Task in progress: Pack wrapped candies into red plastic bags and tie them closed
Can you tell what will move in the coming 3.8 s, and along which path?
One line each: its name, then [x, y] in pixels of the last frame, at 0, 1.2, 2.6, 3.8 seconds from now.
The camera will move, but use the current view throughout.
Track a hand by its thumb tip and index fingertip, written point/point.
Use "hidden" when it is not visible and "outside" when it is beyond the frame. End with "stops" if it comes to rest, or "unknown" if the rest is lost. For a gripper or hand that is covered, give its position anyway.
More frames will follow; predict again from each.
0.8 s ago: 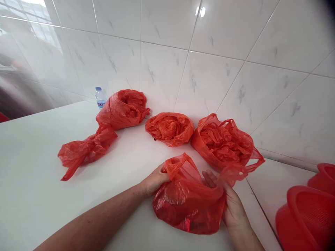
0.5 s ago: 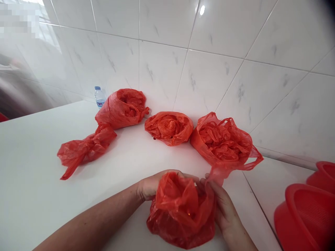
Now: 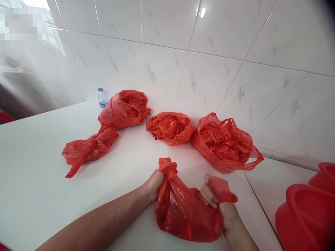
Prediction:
red plastic bag of candies: [188, 208] [187, 210] [196, 212] [194, 192]
left hand: [176, 167]/[170, 174] [186, 179]/[183, 182] [188, 194]/[191, 196] [192, 208]/[199, 178]
right hand: [211, 181]/[209, 186] [200, 180]/[198, 180] [215, 181]/[211, 177] [202, 185]/[198, 186]

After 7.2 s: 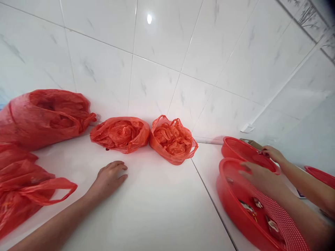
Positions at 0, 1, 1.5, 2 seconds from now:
red plastic bag: hidden [182, 137] [205, 140] [196, 180]
left hand: [124, 175]/[126, 171] [181, 147]/[180, 143] [177, 155]/[184, 142] [178, 147]/[176, 132]

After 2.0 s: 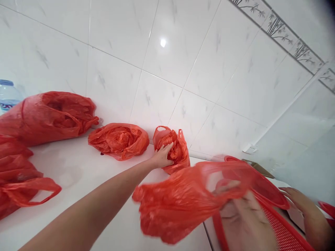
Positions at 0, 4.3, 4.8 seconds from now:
red plastic bag: [186, 199] [122, 220] [128, 220]
left hand: [174, 160]/[174, 143] [87, 205]/[93, 183] [92, 207]/[100, 192]

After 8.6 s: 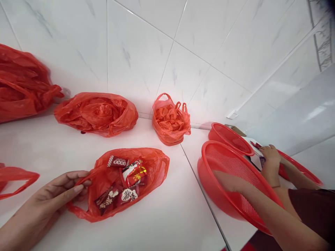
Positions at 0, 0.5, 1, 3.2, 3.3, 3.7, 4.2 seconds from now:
red plastic bag: [126, 181] [124, 182] [126, 183] [127, 180] [124, 169] [130, 161] [127, 173]
handful of wrapped candies: [134, 172] [134, 172] [134, 172] [128, 176] hidden hidden hidden
left hand: [85, 189]/[86, 174] [85, 192]/[88, 175] [83, 190]/[89, 178] [108, 202]/[117, 175] [116, 170]/[117, 162] [101, 147]/[107, 145] [113, 160]/[115, 162]

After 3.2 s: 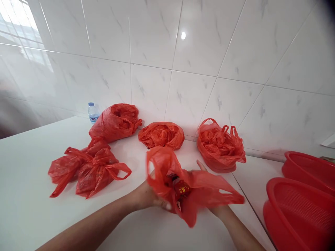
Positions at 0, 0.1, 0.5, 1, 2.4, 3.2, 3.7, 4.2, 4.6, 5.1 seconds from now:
red plastic bag: [183, 188] [180, 180] [182, 174] [178, 180] [172, 194] [174, 194] [174, 193] [176, 196] [173, 193] [179, 195]
left hand: [172, 201]/[176, 182] [176, 177]/[176, 172] [164, 158]/[166, 158] [170, 170]/[171, 173] [184, 182]/[184, 184] [177, 171]/[180, 178] [179, 172]/[173, 177] [184, 186]/[177, 183] [173, 183]/[169, 181] [178, 189]/[181, 191]

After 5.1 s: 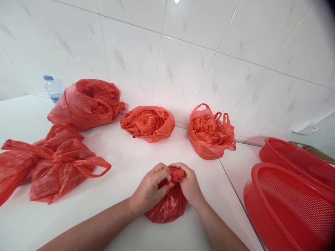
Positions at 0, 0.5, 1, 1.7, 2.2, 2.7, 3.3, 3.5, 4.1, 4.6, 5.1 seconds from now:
red plastic bag: [167, 200] [175, 195] [183, 191] [108, 192] [43, 182] outside stops
empty red plastic bag: hidden hidden hidden hidden hidden hidden hidden hidden [230, 127] [228, 125] [276, 95]
left hand: [167, 183]/[170, 186] [172, 197]/[176, 207] [188, 229]/[187, 226] [110, 173]/[125, 169] unknown
right hand: [175, 175]/[169, 167] [188, 161]/[185, 159] [193, 163]/[191, 160] [191, 162]/[190, 160] [190, 162]/[188, 161] [190, 165]/[186, 163] [189, 166]/[185, 165] [215, 146]/[212, 144] [233, 125]/[234, 125] [241, 114]/[240, 115] [275, 114]/[286, 102]

